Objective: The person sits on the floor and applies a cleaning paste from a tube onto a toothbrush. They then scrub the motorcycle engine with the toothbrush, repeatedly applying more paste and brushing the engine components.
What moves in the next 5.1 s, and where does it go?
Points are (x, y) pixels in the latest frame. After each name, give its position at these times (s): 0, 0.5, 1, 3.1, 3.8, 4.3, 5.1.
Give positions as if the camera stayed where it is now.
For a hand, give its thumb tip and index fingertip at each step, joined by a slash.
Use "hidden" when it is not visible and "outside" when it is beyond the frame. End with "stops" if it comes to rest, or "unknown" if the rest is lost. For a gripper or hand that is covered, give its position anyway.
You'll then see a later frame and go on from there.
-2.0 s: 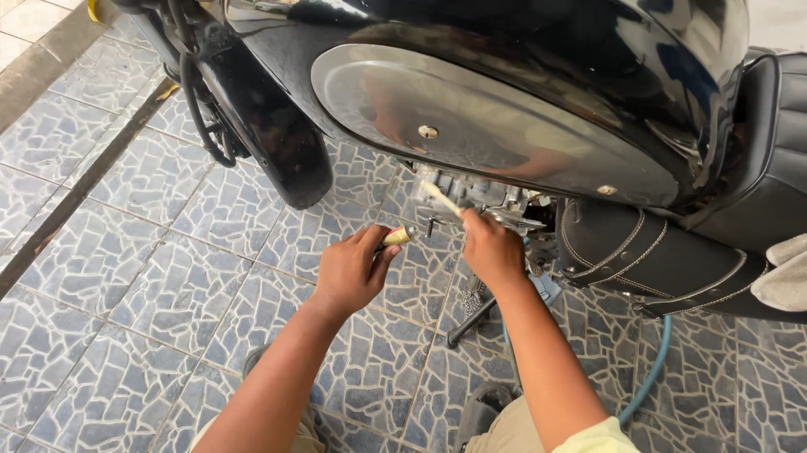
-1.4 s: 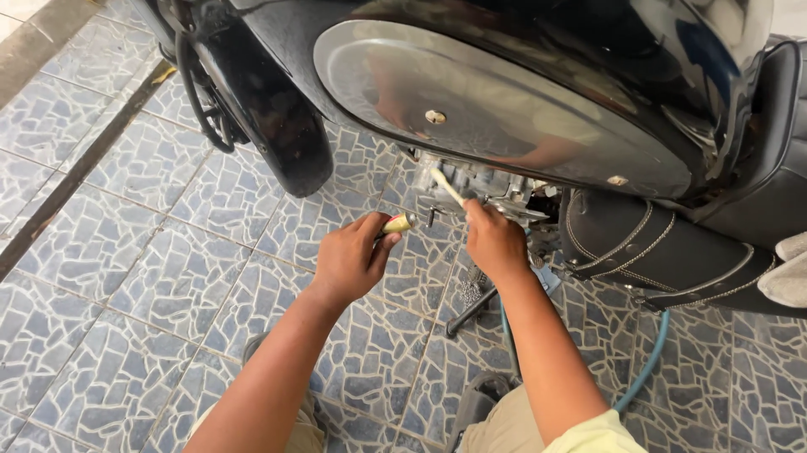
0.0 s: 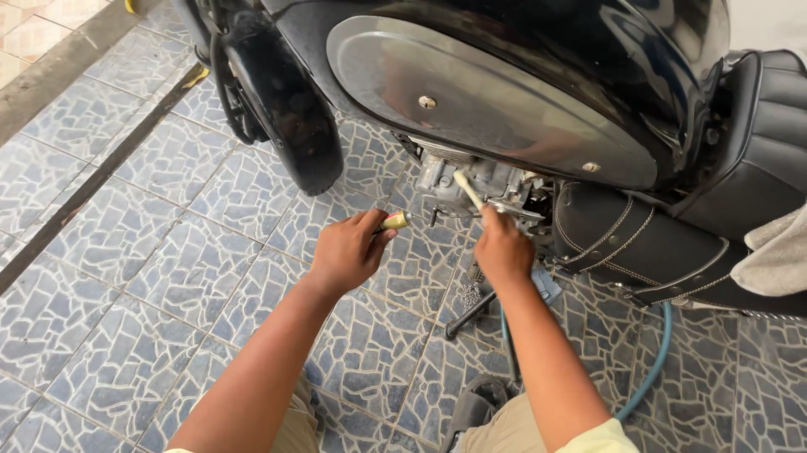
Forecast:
pale yellow-green toothbrush: (477, 201) (473, 213) (508, 207) (518, 212) (507, 204) (469, 209) (517, 213)
right hand: (491, 222)/(483, 209) (484, 237)/(477, 221) (511, 233)/(511, 216) (526, 233)/(527, 217) (511, 228)/(513, 210) (478, 233)/(478, 222) (524, 244)/(522, 221)

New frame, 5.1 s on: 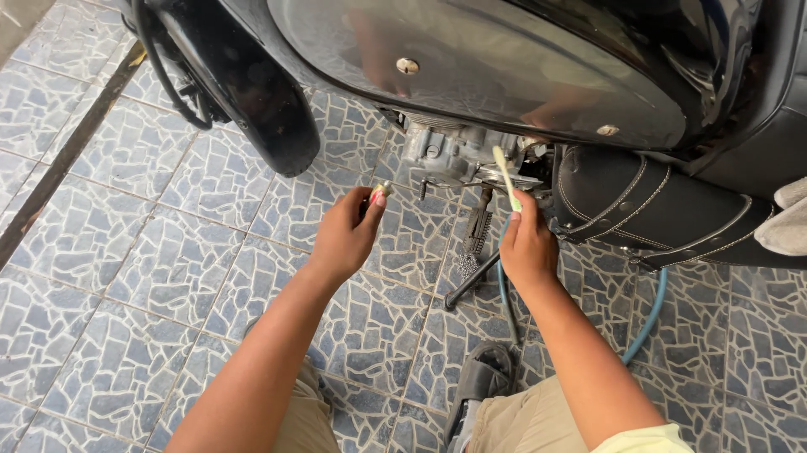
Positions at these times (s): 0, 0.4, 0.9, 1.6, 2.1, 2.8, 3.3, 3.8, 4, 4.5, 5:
pale yellow-green toothbrush: (509, 185) (486, 188) (481, 198) (462, 192) (467, 188) (440, 198) (448, 190) (464, 188) (447, 186) stops
yellow and red paste tube: (375, 198) (382, 205) (383, 207) (388, 207) (387, 206) (384, 206) stops
left hand: (385, 200)/(380, 201) (389, 210)/(381, 204) (392, 212)/(383, 204) (396, 215)/(387, 207) (394, 214)/(385, 205) (394, 216)/(383, 207) (392, 215)/(381, 205) stops
right hand: (518, 217)/(514, 193) (491, 217)/(489, 198) (483, 223)/(479, 212) (470, 220)/(466, 204) (473, 219)/(468, 201) (459, 224)/(447, 206) (473, 211)/(454, 193) (486, 206)/(467, 194) (475, 205)/(458, 196) stops

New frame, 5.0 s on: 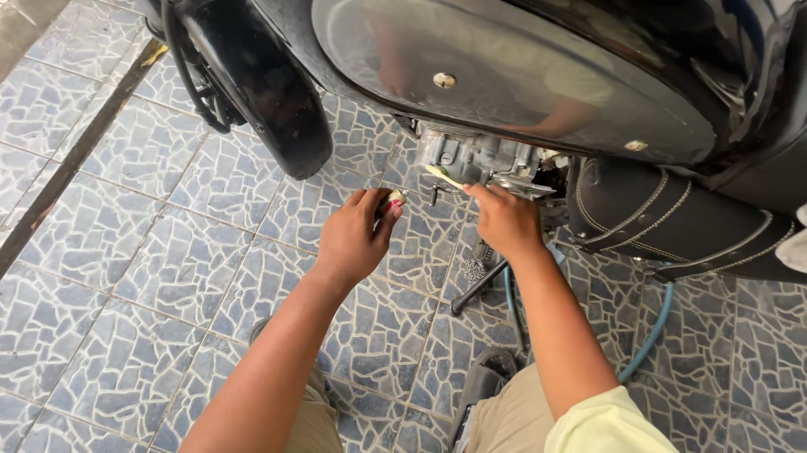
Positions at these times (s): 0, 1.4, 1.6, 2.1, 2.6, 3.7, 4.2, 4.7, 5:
pale yellow-green toothbrush: (458, 185) (467, 183) (464, 181) (462, 185) (464, 185) (458, 201) (613, 322) (701, 352) (589, 292)
yellow and red paste tube: (392, 203) (390, 207) (390, 206) (390, 205) (391, 207) (385, 202) (379, 308) (377, 439) (373, 364)
left hand: (399, 213)/(390, 199) (397, 217)/(388, 202) (397, 217)/(387, 203) (395, 216)/(387, 201) (394, 216)/(385, 202) (395, 213)/(383, 197) (397, 324)/(386, 292) outside/(388, 415) (386, 387)/(373, 344)
right hand: (485, 205)/(470, 195) (481, 198)/(470, 184) (480, 199)/(468, 185) (477, 203)/(465, 189) (480, 199)/(469, 187) (474, 216)/(462, 206) (626, 345)/(612, 322) (690, 381)/(669, 350) (603, 323)/(573, 306)

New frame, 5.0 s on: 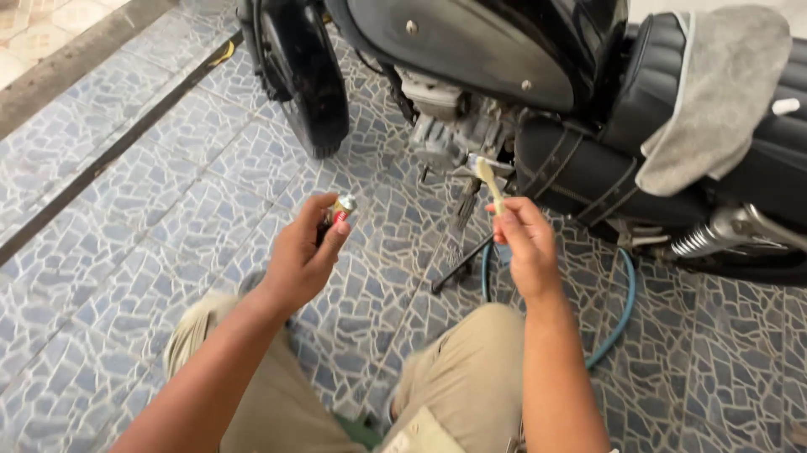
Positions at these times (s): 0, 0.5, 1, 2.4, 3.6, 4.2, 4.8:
pale yellow-green toothbrush: (496, 196) (413, 164) (456, 166) (464, 187) (470, 198) (435, 184) (493, 180)
yellow and red paste tube: (338, 214) (359, 142) (372, 158) (395, 149) (401, 151) (388, 143) (413, 153)
left hand: (344, 227)/(341, 206) (361, 149)/(363, 143) (380, 168)/(376, 156) (403, 159)/(396, 150) (407, 164)/(401, 149) (392, 147)/(392, 140) (416, 158)/(417, 162)
right hand: (501, 215)/(487, 212) (426, 169)/(422, 174) (466, 177)/(457, 183) (463, 191)/(467, 202) (472, 205)/(473, 218) (439, 194)/(436, 204) (498, 194)/(481, 197)

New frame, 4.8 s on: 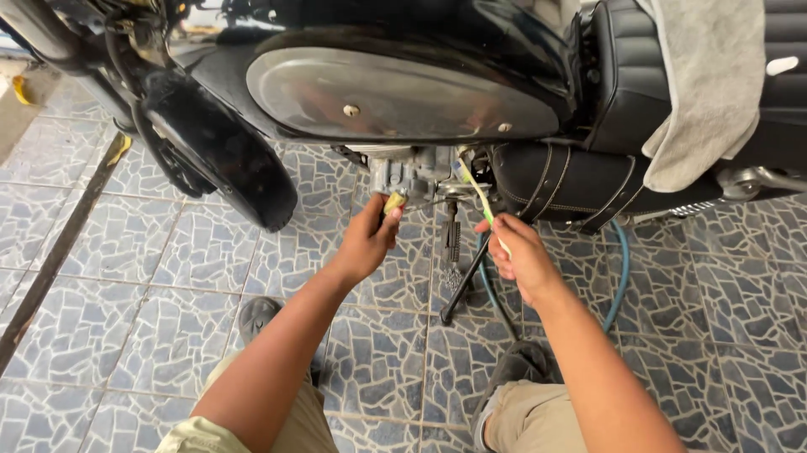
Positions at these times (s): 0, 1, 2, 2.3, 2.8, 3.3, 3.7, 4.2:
pale yellow-green toothbrush: (484, 205) (469, 213) (468, 215) (465, 217) (459, 197) (445, 199) (446, 204) (459, 202)
yellow and red paste tube: (392, 205) (415, 208) (412, 207) (405, 203) (381, 206) (397, 207) stops
left hand: (398, 211)/(399, 212) (419, 213)/(419, 218) (416, 212)/(408, 211) (409, 211)/(397, 209) (384, 214)/(372, 213) (402, 216)/(391, 210) stops
right hand: (495, 219)/(477, 225) (491, 231)/(476, 239) (488, 230)/(474, 240) (485, 230)/(471, 241) (470, 213)/(464, 215) (455, 215)/(449, 218) (454, 217)/(447, 221) (466, 212)/(461, 206)

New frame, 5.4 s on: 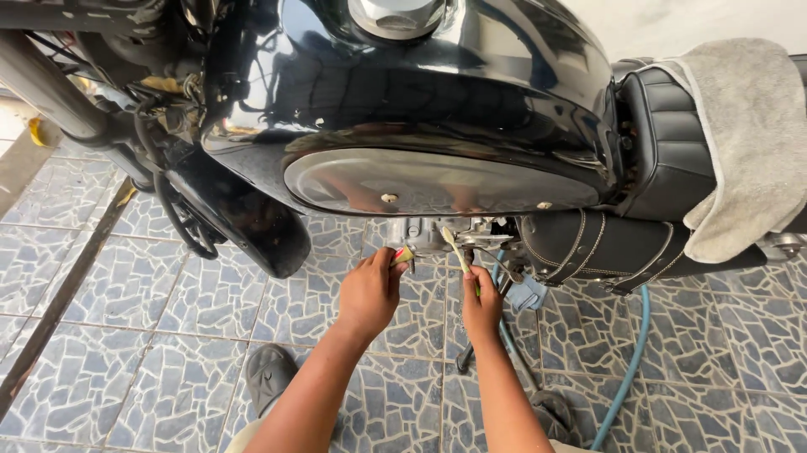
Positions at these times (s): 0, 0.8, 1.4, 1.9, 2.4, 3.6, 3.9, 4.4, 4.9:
pale yellow-green toothbrush: (463, 262) (450, 257) (455, 252) (458, 248) (458, 257) (465, 257) (462, 254) (479, 258) (468, 249)
yellow and red paste tube: (400, 257) (402, 255) (409, 258) (403, 257) (409, 262) (385, 255) (383, 254) (386, 257) (391, 257)
left hand: (406, 265)/(393, 262) (409, 263)/(397, 260) (410, 266)/(401, 266) (408, 265)/(397, 265) (409, 269)/(400, 269) (391, 261)/(380, 262) (390, 261)/(379, 262) (393, 264)/(380, 264) (397, 266)/(384, 266)
right hand: (467, 274)/(463, 271) (458, 268)/(453, 266) (461, 268)/(457, 263) (464, 265)/(459, 258) (463, 271)/(459, 266) (472, 269)/(471, 266) (472, 270)/(473, 262) (488, 274)/(485, 269) (483, 261)/(482, 258)

